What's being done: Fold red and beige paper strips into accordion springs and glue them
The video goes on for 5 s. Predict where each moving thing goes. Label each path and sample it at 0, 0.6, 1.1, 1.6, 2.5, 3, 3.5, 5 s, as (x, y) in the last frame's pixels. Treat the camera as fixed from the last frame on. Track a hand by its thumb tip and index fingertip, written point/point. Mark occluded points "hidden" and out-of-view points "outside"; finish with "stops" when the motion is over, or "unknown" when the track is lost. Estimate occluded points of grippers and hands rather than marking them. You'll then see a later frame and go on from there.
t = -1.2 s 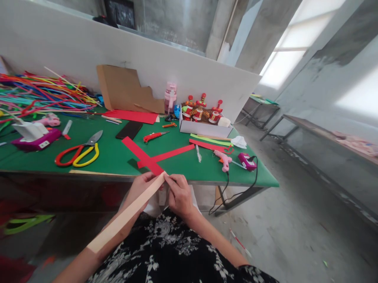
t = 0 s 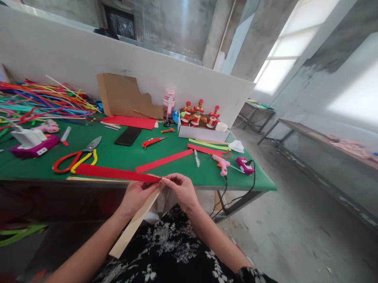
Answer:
joined red and beige paper strips: (159, 181) (160, 181) (166, 188) (155, 153) stops
red paper sheet: (131, 122) (131, 122) (131, 122) (131, 122) (128, 118) (124, 118) (121, 118) (136, 119)
left hand: (165, 181)/(164, 180) (165, 183)/(165, 183) (154, 181)/(157, 183) unknown
right hand: (163, 179)/(164, 179) (165, 180)/(167, 182) (168, 188)/(167, 190) (157, 152)/(159, 155) stops

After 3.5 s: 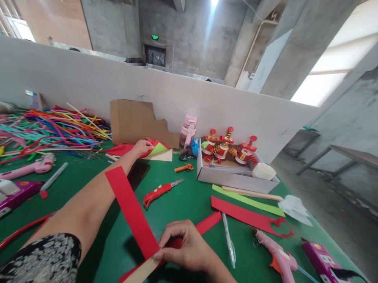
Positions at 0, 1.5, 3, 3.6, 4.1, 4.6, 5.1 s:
joined red and beige paper strips: (152, 254) (153, 253) (154, 252) (155, 263) outside outside outside
red paper sheet: (129, 149) (146, 151) (136, 151) (138, 158) stops
left hand: (156, 144)/(154, 142) (152, 145)/(151, 145) (158, 155)/(159, 156) (152, 172)/(153, 171) outside outside outside
right hand: (149, 268)/(158, 259) (149, 264)/(159, 257) (149, 262)/(158, 255) (154, 276)/(162, 260) outside outside outside

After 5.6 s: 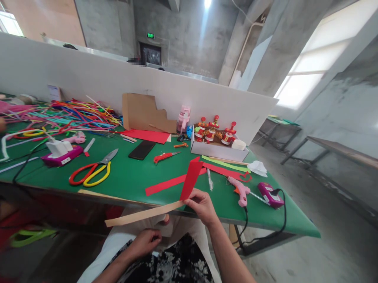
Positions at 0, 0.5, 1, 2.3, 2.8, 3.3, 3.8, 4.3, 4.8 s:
joined red and beige paper strips: (184, 200) (183, 201) (183, 200) (172, 197) (169, 202) (167, 205) (171, 200) (170, 203) (168, 204)
left hand: (158, 241)/(159, 246) (159, 242)/(158, 247) (159, 242)/(159, 247) (173, 198)/(172, 198) (172, 201)/(168, 205) (172, 202)/(168, 207) (177, 202)/(174, 209) (175, 205)/(172, 205) (171, 199)/(167, 204)
right hand: (182, 200)/(186, 203) (183, 200)/(185, 203) (183, 201)/(185, 203) (173, 196)/(175, 203) (168, 203)/(171, 204) (168, 205)/(169, 205) (173, 198)/(176, 205) (172, 202)/(175, 209) (165, 208)/(169, 212)

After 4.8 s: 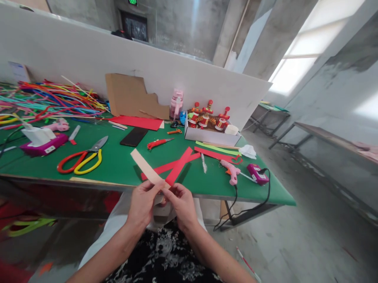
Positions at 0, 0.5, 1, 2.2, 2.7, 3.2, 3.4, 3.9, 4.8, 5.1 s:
joined red and beige paper strips: (165, 186) (168, 184) (170, 188) (168, 188) (174, 182) (172, 183) (172, 182) (170, 184) (169, 191) (169, 192)
left hand: (167, 181)/(164, 185) (167, 183)/(165, 185) (171, 187)/(166, 190) (176, 190)/(169, 192) (176, 188)/(172, 185) (168, 183)/(165, 187) (168, 181)/(163, 188) (172, 184)/(169, 191) (173, 195)/(170, 196) (173, 196)/(168, 199)
right hand: (162, 189)/(166, 192) (167, 187)/(170, 190) (171, 186)/(171, 187) (173, 184)/(170, 191) (179, 179)/(175, 185) (174, 182)/(174, 184) (175, 181)/(175, 182) (172, 184)/(172, 185) (170, 189)/(169, 194) (169, 190)/(168, 193)

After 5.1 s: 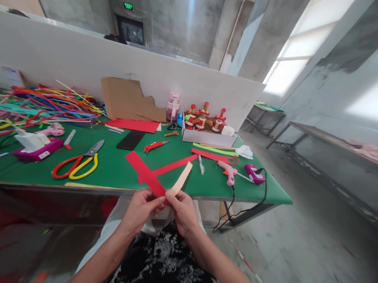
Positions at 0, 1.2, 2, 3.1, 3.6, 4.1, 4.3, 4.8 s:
joined red and beige paper strips: (165, 194) (163, 199) (165, 184) (166, 133) (165, 135) (167, 136) (166, 134) (165, 133)
left hand: (169, 198)/(165, 201) (166, 200)/(163, 204) (158, 189)/(156, 191) (168, 133)/(166, 136) (168, 136)/(166, 139) (167, 136)/(165, 139) stops
right hand: (165, 192)/(165, 195) (161, 198)/(161, 199) (164, 182)/(163, 186) (167, 132)/(166, 133) (166, 133)/(166, 136) (174, 130)/(173, 133) (175, 128)/(175, 128) (173, 129)/(174, 128)

